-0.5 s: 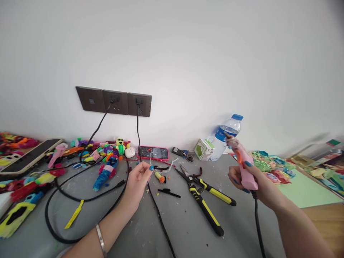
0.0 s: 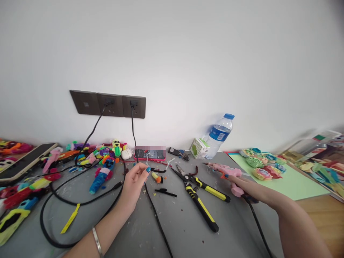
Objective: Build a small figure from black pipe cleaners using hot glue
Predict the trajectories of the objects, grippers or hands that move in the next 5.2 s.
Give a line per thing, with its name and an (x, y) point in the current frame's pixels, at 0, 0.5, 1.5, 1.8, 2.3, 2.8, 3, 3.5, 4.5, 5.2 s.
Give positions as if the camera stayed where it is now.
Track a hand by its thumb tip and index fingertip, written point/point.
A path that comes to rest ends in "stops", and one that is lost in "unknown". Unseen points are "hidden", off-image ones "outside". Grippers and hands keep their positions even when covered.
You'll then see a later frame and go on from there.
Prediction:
short black pipe cleaner: (158, 171) (160, 172) (172, 186) (172, 187) (173, 189) (173, 190) (174, 190) (174, 192) (174, 194) (175, 196)
left hand: (151, 168)/(148, 174) (155, 172)/(151, 171) (165, 188)/(165, 186) (164, 188)/(165, 188) (162, 188)/(167, 191) (165, 189)/(168, 191) (164, 189)/(167, 193) (164, 190)/(168, 195) (164, 192)/(168, 198) (165, 193)/(168, 199)
right hand: (222, 172)/(241, 188) (226, 171)/(246, 191) (179, 186)/(180, 191) (180, 187)/(180, 192) (180, 188)/(182, 193) (180, 189)/(182, 194) (179, 189)/(181, 193) (179, 188)/(180, 192) (179, 189)/(182, 193) (178, 196)/(179, 197)

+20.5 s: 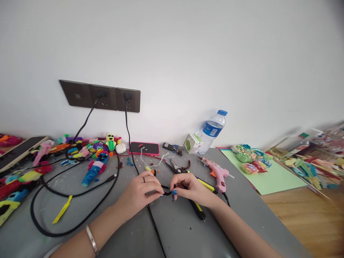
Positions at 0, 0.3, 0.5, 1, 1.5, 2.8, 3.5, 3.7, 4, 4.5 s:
left hand: (162, 189)/(163, 195) (162, 188)/(163, 196) (163, 189)/(163, 195) (162, 189)/(163, 195) (162, 188)/(163, 195) (160, 188)/(162, 190) (161, 187)/(162, 190) (160, 186)/(162, 187) (159, 185)/(162, 188) (158, 184)/(158, 189)
right hand: (169, 194)/(170, 192) (169, 194)/(170, 193) (169, 193)/(170, 192) (169, 194)/(170, 192) (169, 195)/(171, 192) (170, 190)/(172, 190) (171, 186)/(173, 192) stops

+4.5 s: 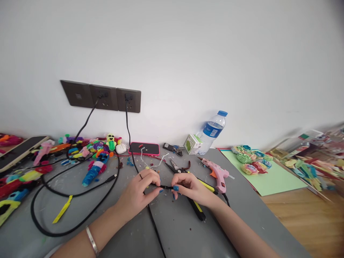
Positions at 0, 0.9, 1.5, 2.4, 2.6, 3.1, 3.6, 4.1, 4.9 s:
short black pipe cleaner: (167, 187) (167, 188) (167, 186) (165, 185) (164, 186) (164, 185) (169, 177) (164, 183) (165, 184)
left hand: (158, 185)/(158, 189) (157, 185)/(159, 188) (157, 185)/(161, 188) (157, 181)/(159, 186) (155, 180)/(158, 185) (155, 180)/(157, 185) (155, 176)/(158, 178) (158, 181)/(160, 182) (158, 183)/(161, 185)
right hand: (171, 187)/(174, 192) (171, 186)/(173, 192) (170, 184)/(173, 191) (167, 183)/(170, 193) (167, 187)/(170, 196) (165, 186)/(167, 194) (176, 176)/(174, 181) (174, 181)/(170, 186) (173, 181)/(171, 183)

